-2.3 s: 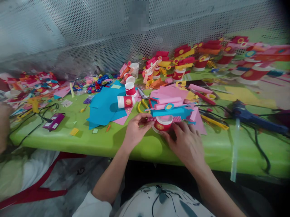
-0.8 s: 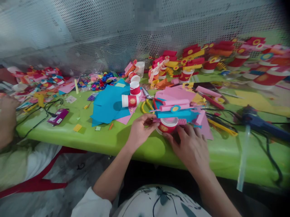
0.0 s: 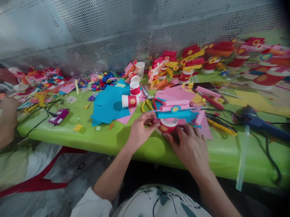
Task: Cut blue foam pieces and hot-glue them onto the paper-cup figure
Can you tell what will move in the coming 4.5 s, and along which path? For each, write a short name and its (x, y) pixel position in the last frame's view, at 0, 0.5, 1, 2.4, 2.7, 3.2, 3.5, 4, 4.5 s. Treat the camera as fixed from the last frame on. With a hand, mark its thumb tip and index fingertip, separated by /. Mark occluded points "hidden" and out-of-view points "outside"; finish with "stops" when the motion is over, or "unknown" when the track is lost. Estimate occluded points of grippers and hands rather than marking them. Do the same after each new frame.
left hand: (160, 124)/(157, 116) (158, 125)/(156, 117) (158, 123)/(157, 117) (159, 125)/(158, 116) (158, 127)/(155, 113) (153, 129)/(151, 112) (147, 127)/(148, 113) (156, 125)/(155, 116) (145, 124)/(142, 119)
right hand: (165, 132)/(174, 130) (165, 132)/(174, 129) (165, 132)/(174, 130) (165, 133)/(174, 130) (164, 133)/(174, 127) (166, 133)/(175, 126) (169, 134)/(176, 128) (172, 133)/(175, 129) (183, 132)/(185, 130)

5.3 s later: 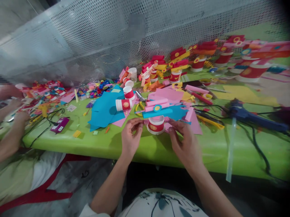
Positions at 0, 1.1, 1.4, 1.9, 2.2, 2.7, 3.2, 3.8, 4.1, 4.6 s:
left hand: (142, 124)/(141, 120) (144, 126)/(144, 121) (144, 126)/(143, 121) (144, 127)/(141, 121) (142, 128)/(140, 121) (130, 121)/(132, 117) (126, 120)/(129, 116) (129, 122)/(131, 130) (134, 124)/(131, 131) (145, 125)/(141, 114)
right hand: (169, 129)/(170, 124) (165, 132)/(163, 126) (166, 132)/(166, 126) (168, 130)/(170, 126) (171, 131)/(172, 126) (174, 131)/(176, 127) (172, 134)/(172, 130) (166, 136)/(165, 135) stops

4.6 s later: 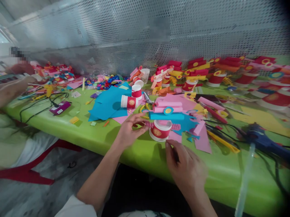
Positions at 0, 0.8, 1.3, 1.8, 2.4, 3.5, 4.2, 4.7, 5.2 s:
red paper-cup figure with blue and pink rolls: (163, 122) (163, 121) (160, 119) (151, 115) (140, 109) stops
left hand: (149, 127)/(147, 114) (146, 128)/(143, 117) (154, 136)/(140, 107) (151, 129)/(133, 106) (140, 123)/(124, 101) (132, 124)/(123, 105) (113, 110)/(116, 113) (124, 120)/(118, 132) (125, 122)/(116, 135)
right hand: (168, 143)/(167, 143) (165, 140)/(169, 136) (165, 139)/(166, 133) (161, 139)/(157, 131) (160, 138)/(159, 133) (161, 141)/(161, 135) (163, 140)/(162, 137) (162, 143)/(166, 153) (162, 143)/(166, 153)

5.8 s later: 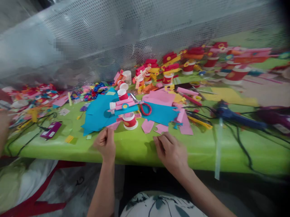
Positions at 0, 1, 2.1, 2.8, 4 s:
left hand: (111, 127)/(109, 142) (104, 126)/(100, 127) (124, 131)/(122, 126) (130, 133)/(134, 128) (134, 134)/(137, 130)
right hand: (156, 137)/(157, 144) (165, 139)/(160, 135) (199, 145)/(203, 152) (194, 136)/(190, 133) (196, 93)/(199, 91)

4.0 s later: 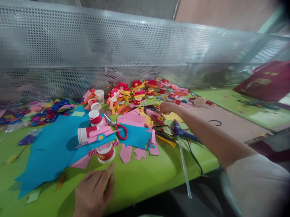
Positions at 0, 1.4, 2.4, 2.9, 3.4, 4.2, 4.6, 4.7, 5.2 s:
white pen: hidden hidden (154, 149) (156, 155) (161, 167) (145, 172) (156, 168) (156, 172) (142, 186)
long pink foam scrap with cut-outs: (154, 145) (154, 145) (154, 145) (154, 145) (146, 157) (155, 162) (145, 162) (144, 161) (142, 160)
left hand: (111, 170)/(115, 165) (108, 174)/(114, 168) (153, 175)/(151, 166) (149, 175)/(148, 168) (150, 186)/(148, 173) (136, 189)/(137, 182) (132, 183)/(131, 173) (132, 182)/(130, 171) (131, 184)/(130, 167)

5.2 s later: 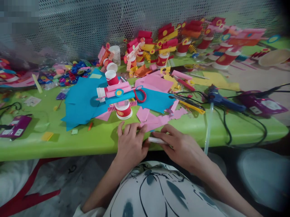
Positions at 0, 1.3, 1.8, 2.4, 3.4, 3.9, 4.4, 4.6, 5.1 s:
white pen: (158, 141) (164, 125) (166, 122) (241, 107) (169, 124) (170, 129) (212, 134) (178, 136) (165, 127)
left hand: (147, 138)/(148, 126) (149, 132)/(148, 130) (151, 130)/(151, 127) (150, 127)/(149, 127) (157, 128)/(157, 126) (158, 132)/(159, 129) (148, 141)/(146, 132) stops
right hand: (163, 140)/(154, 136) (170, 128)/(168, 116) (171, 120)/(167, 118) (232, 105)/(221, 103) (173, 122)/(164, 110) (175, 127)/(164, 117) (178, 130)/(180, 119) (165, 131)/(159, 123) (161, 128)/(152, 118)

